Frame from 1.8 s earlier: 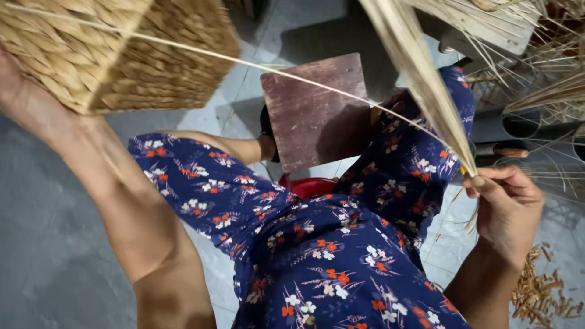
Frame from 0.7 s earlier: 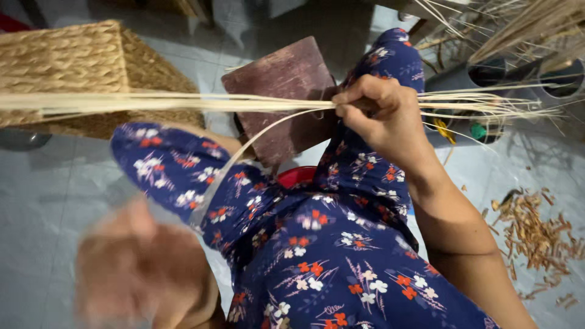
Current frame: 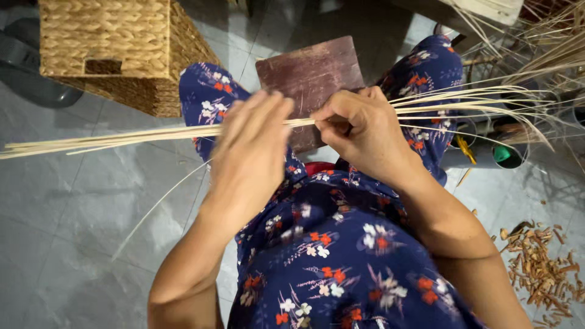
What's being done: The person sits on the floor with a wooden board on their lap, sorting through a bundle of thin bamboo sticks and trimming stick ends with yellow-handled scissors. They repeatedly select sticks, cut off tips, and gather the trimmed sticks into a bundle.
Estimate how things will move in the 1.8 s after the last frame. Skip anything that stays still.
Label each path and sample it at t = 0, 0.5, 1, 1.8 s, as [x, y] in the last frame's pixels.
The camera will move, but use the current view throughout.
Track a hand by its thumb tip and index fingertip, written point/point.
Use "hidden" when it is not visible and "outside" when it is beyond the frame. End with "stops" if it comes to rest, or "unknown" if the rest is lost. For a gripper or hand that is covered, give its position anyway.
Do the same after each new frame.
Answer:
bundle of thin bamboo sticks: [297, 122] [321, 130] [332, 121] [369, 109]
left hand: [289, 126]/[289, 103] [311, 129]/[304, 134] [312, 126]/[308, 131] [314, 132]/[323, 128]
right hand: [323, 129]/[323, 124] [328, 135]/[327, 129] [345, 123]/[350, 117] [332, 128]/[335, 124]

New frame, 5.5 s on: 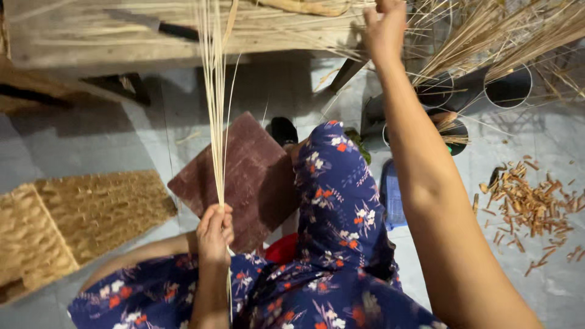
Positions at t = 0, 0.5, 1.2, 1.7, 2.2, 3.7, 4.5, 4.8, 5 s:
bundle of thin bamboo sticks: [218, 169] [211, 169] [196, 154] [192, 155] [183, 163] [231, 183] [243, 186] [248, 184] [249, 185]
yellow-handled scissors: [409, 148] [409, 148] [409, 148] [409, 148] [409, 148] [434, 157] [300, 212] [285, 209] [281, 208]
left hand: [219, 210]/[227, 211] [213, 210]/[219, 210] [200, 202]/[206, 202] [195, 201]/[201, 203] [188, 204]/[193, 206] [230, 195]/[240, 197] [242, 188]/[247, 187] [248, 188]/[250, 191] [248, 188]/[250, 193]

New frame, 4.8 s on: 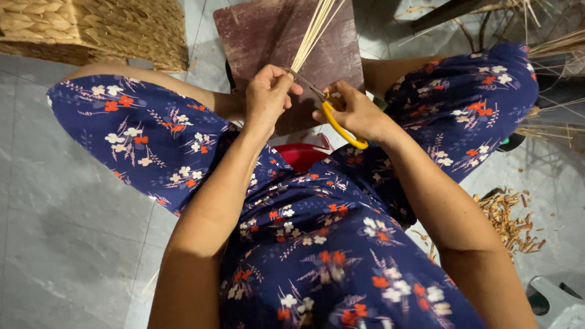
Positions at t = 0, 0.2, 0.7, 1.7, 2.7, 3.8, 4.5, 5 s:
bundle of thin bamboo sticks: [293, 70] [293, 72] [293, 74] [300, 64] [233, 116] [223, 123] [214, 135] [206, 143]
yellow-handled scissors: [331, 111] [328, 109] [326, 111] [331, 102] [314, 97] [305, 104] [301, 107] [295, 106]
left hand: [291, 75]/[291, 79] [290, 76]/[290, 82] [290, 79]/[289, 81] [296, 69]/[295, 72] [286, 63]/[288, 64] [278, 76]/[278, 77] [274, 80]/[274, 81] [272, 81]/[270, 84]
right hand: [316, 118]/[326, 98] [312, 115]/[321, 96] [312, 116]/[320, 96] [313, 105]/[322, 91] [297, 95]/[302, 93] [288, 106]/[299, 101] [282, 108]/[294, 103] [278, 108]/[292, 103]

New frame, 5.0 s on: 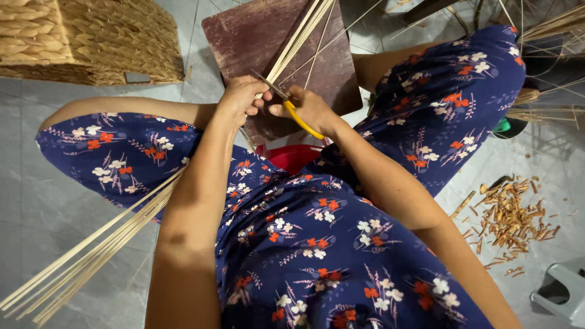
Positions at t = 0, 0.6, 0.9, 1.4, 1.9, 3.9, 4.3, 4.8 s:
bundle of thin bamboo sticks: [206, 151] [205, 154] [204, 155] [197, 160] [146, 217] [241, 80] [217, 55] [250, 66]
yellow-handled scissors: [291, 108] [292, 107] [292, 108] [290, 110] [291, 110] hidden hidden outside
left hand: [266, 85]/[265, 87] [266, 86]/[265, 86] [266, 85]/[266, 87] [266, 88]/[266, 89] [266, 84]/[263, 85] [243, 81]/[254, 77] [217, 50]/[230, 44] unknown

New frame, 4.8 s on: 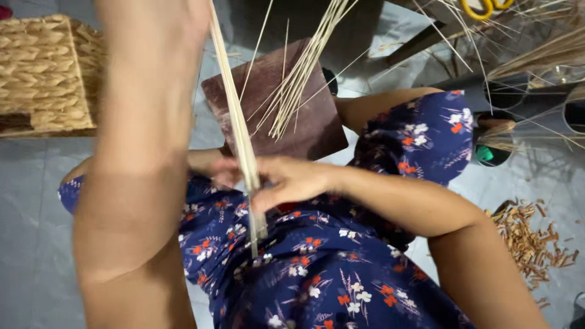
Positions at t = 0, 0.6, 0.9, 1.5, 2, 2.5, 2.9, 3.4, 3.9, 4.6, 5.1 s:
bundle of thin bamboo sticks: [238, 123] [382, 58] [374, 70] [348, 59] [351, 59] [344, 56] [352, 60] [366, 63] [351, 58] [308, 61] [294, 59]
bunch of thin bamboo stick lengths: [304, 66] [304, 66] [304, 66] [307, 59] [303, 48] [295, 48] [289, 47] [271, 55] [271, 60] [265, 62] [248, 60]
right hand: [258, 209]/[225, 174] [358, 50]/[343, 49] [355, 63]/[348, 64] [324, 49]/[313, 47] [327, 51]/[316, 50] [320, 55]/[311, 58] [334, 57]/[325, 69] [350, 49]/[340, 48] [327, 58]/[316, 56] [293, 90]/[286, 102] [289, 98]/[289, 117]

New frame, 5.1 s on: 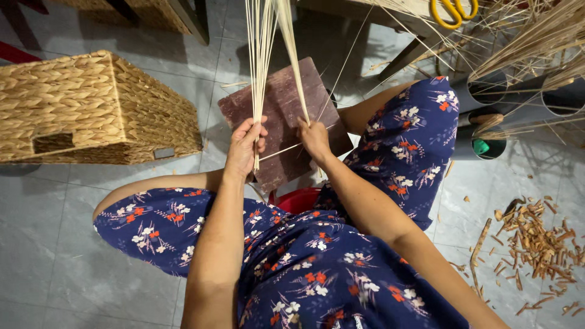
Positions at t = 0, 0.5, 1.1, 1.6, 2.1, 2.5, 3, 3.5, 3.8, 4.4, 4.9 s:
bundle of thin bamboo sticks: [297, 78] [323, 60] [331, 62] [294, 63] [278, 56] [262, 47] [255, 35] [241, 56] [254, 54] [248, 12] [217, 8]
bunch of thin bamboo stick lengths: [259, 78] [237, 70] [216, 73] [240, 74] [243, 58] [250, 49] [253, 35] [239, 57] [253, 54] [246, 13] [217, 8]
left hand: [261, 116]/[269, 111] [242, 111]/[248, 105] [235, 109]/[244, 103] [259, 100]/[267, 93] [264, 100]/[269, 90] [264, 99]/[263, 88] [270, 105]/[272, 95] [270, 69]/[270, 58] [273, 52]/[277, 62] [273, 44]/[275, 52] outside
right hand: [295, 112]/[296, 130] [328, 87]/[330, 94] [317, 77]/[314, 82] [283, 81]/[285, 86] [268, 101]/[263, 92] [257, 104]/[250, 93] [255, 100]/[249, 96] [259, 112]/[252, 104] [262, 113]/[253, 102] [257, 115]/[251, 104] [248, 137]/[249, 132]

